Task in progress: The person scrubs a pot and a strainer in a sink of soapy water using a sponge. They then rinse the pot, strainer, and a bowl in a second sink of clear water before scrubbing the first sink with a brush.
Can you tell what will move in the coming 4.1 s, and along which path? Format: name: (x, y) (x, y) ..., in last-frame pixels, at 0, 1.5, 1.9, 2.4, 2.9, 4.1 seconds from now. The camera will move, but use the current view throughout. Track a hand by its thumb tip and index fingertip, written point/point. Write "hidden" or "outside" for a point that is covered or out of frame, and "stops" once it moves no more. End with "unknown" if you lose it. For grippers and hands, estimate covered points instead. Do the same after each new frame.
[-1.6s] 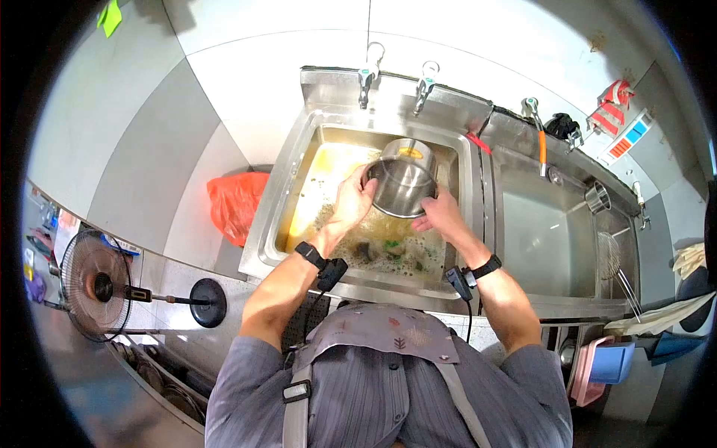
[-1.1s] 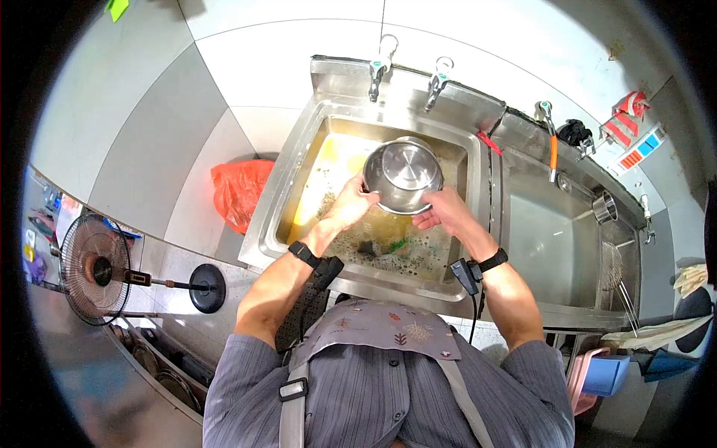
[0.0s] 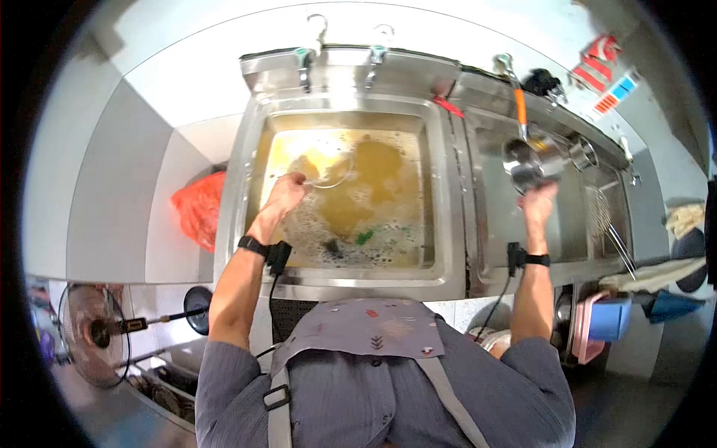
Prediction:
steel pot with yellow sticker: (531, 164) (538, 182) stops
plain steel pot: (325, 167) (313, 161) (342, 184) (355, 201) (361, 195) (340, 187)
green scouring pad: (364, 236) hidden (353, 168) (352, 158) (369, 167) (362, 159)
left hand: (311, 185)/(302, 176) (335, 169)/(333, 170) (334, 159)/(332, 167) (342, 161)/(346, 180) (334, 167)/(338, 173) (316, 170)/(324, 178)
right hand: (533, 186)/(547, 178) (385, 207)/(389, 184) (359, 185)/(353, 170) (351, 170)/(346, 160) (379, 161)/(373, 168) (344, 176)/(351, 153)

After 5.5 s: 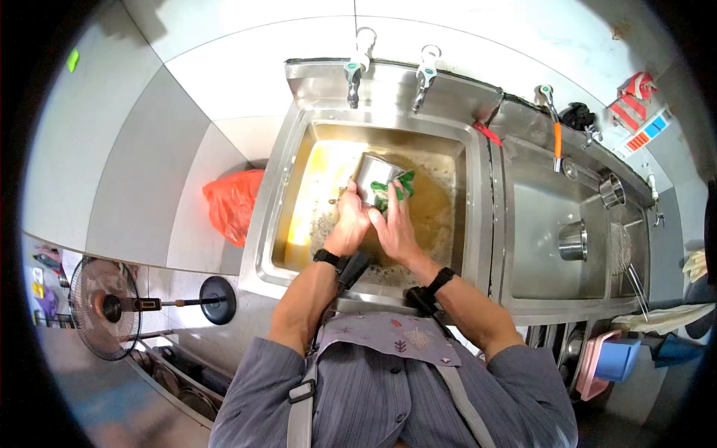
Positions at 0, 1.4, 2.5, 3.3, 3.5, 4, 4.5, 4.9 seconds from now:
plain steel pot: (379, 179) (389, 238) (382, 219) (382, 244) (384, 243) (380, 234) (383, 233) (386, 220)
green scouring pad: (394, 188) (384, 209) (411, 191) (390, 218) (393, 216) (409, 214) (411, 213) (394, 188)
left hand: (349, 177)/(367, 174) (370, 177)/(375, 203) (336, 172)/(356, 189) (372, 171)/(375, 197) (370, 171)/(374, 201) (338, 170)/(352, 202) (345, 170)/(356, 199) (347, 160)/(356, 188)
right hand: (374, 208)/(395, 181) (385, 196)/(380, 176) (411, 183)/(402, 185) (388, 208)/(391, 203) (397, 206)/(398, 202) (410, 201)/(411, 198) (409, 201)/(411, 199) (395, 177)/(399, 181)

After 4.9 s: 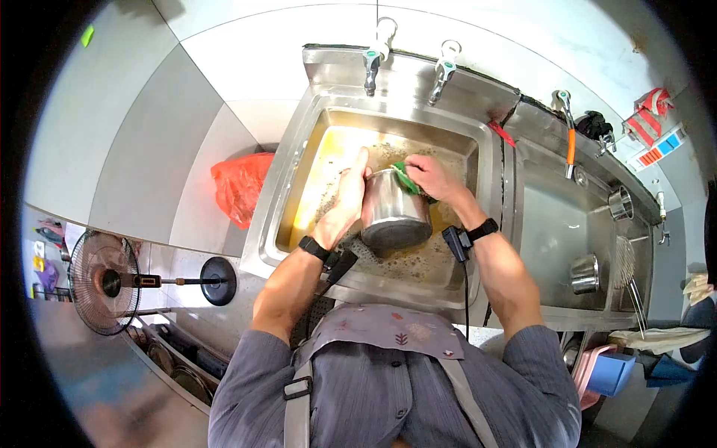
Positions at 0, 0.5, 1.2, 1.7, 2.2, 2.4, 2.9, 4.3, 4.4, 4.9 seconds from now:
plain steel pot: (394, 211) (395, 182) (383, 198) (402, 189) (398, 199) (401, 194) (402, 166) (396, 188) stops
green scouring pad: (406, 179) (376, 232) (422, 207) (421, 221) (419, 232) (419, 232) (440, 170) (420, 222) (418, 221) (418, 182)
left hand: (360, 147)/(367, 177) (337, 151)/(360, 152) (395, 190)/(387, 194) (387, 218)/(383, 211) (367, 222)/(362, 216) (370, 214)/(357, 211) (376, 191)/(364, 191) (382, 199)/(373, 185) (381, 191)/(377, 183) (383, 191)/(379, 186)
right hand: (407, 169)/(410, 172) (414, 180)/(401, 176) (418, 178)/(425, 188) (425, 193)/(432, 190) (418, 206)/(426, 206) (424, 199)/(430, 198) (435, 184)/(447, 156) (414, 195)/(419, 198) (414, 195)/(418, 200) (417, 185)/(424, 162)

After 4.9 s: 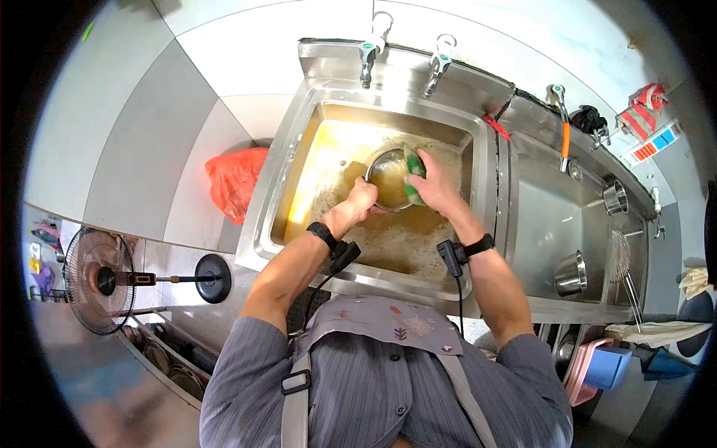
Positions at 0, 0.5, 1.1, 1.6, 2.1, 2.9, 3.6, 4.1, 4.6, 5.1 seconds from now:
plain steel pot: (392, 178) (403, 186) (405, 181) (397, 185) (399, 176) (396, 178) (388, 175) (392, 190) (400, 191) (393, 207)
green scouring pad: (413, 174) (392, 178) (407, 179) (392, 189) (390, 180) (387, 178) (387, 181) (394, 192) (402, 177) (400, 180)
dark steel wool scrubber: hidden (384, 185) (393, 190) (387, 201) hidden hidden hidden (387, 202) (382, 192) (383, 198)
left hand: (378, 183)/(374, 178) (386, 182)/(380, 178) (386, 173)/(382, 168) (377, 179)/(376, 168) (383, 168)/(375, 170) (376, 169)/(364, 164) (378, 172)/(356, 161) (378, 177)/(377, 169) (380, 177)/(383, 179) (382, 186)/(385, 189)
right hand: (412, 176)/(419, 154) (392, 218)/(387, 188) (399, 205)/(398, 192) (413, 212)/(405, 202) (380, 193)/(378, 182) (376, 194)/(374, 187) (372, 197)/(372, 190) (405, 199)/(409, 198) (389, 199)/(385, 194) (384, 210)/(375, 206)

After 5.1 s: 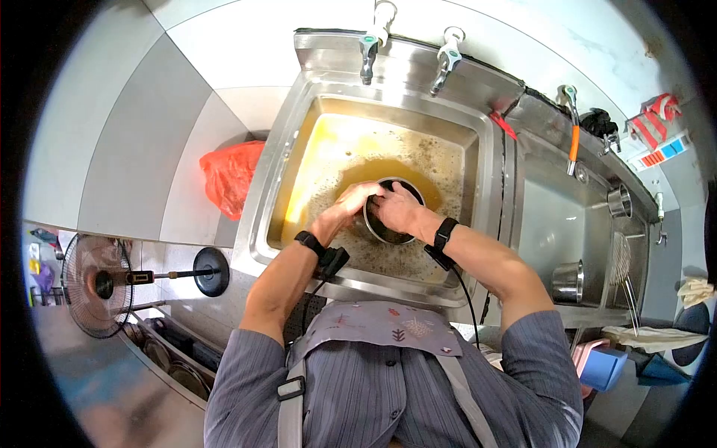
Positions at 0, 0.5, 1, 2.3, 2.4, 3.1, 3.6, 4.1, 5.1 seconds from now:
plain steel pot: (393, 211) (402, 206) (399, 208) (402, 198) (401, 197) (407, 197) (403, 203) (403, 195) (401, 210)
green scouring pad: (401, 180) (400, 184) (398, 188) (396, 182) (393, 183) (405, 178) (397, 207) (394, 191) (383, 220)
left hand: (382, 188)/(386, 191) (387, 187)/(388, 175) (384, 188)/(385, 182) (382, 180)/(384, 177) stops
right hand: (384, 212)/(375, 208) (400, 222)/(404, 223) (380, 211)/(377, 206) (378, 195)/(375, 184) (377, 199)/(371, 186) (405, 209)/(402, 198) (402, 225)/(399, 223) (386, 208)/(380, 202) (386, 223)/(380, 216)

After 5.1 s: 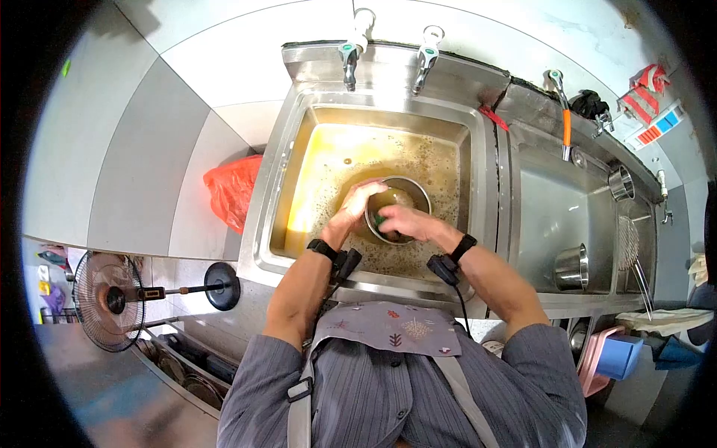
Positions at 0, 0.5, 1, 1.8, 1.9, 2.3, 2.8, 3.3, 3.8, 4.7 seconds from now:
plain steel pot: (398, 209) (394, 208) (399, 203) (400, 199) (399, 201) (400, 196) (392, 197) (376, 184) (388, 187) (390, 172)
green scouring pad: (381, 221) (396, 196) (397, 184) (383, 201) (382, 200) (401, 188) (393, 230) hidden hidden (429, 236)
left hand: (381, 183)/(384, 179) (374, 185)/(379, 184) (380, 186)/(382, 178) (380, 182)/(379, 175) (380, 183)/(379, 176) (381, 183)/(379, 173) (374, 185)/(373, 168) (360, 191)/(363, 158) (362, 198)/(364, 178) (360, 199)/(358, 183)
right hand: (383, 224)/(377, 217) (405, 228)/(403, 226) (396, 210)/(389, 197) (392, 213)/(392, 211) (388, 216)/(388, 217) (398, 209)/(398, 202) (383, 221)/(388, 221) (393, 181)/(402, 189) (412, 195)/(418, 193) (423, 186)/(431, 162)

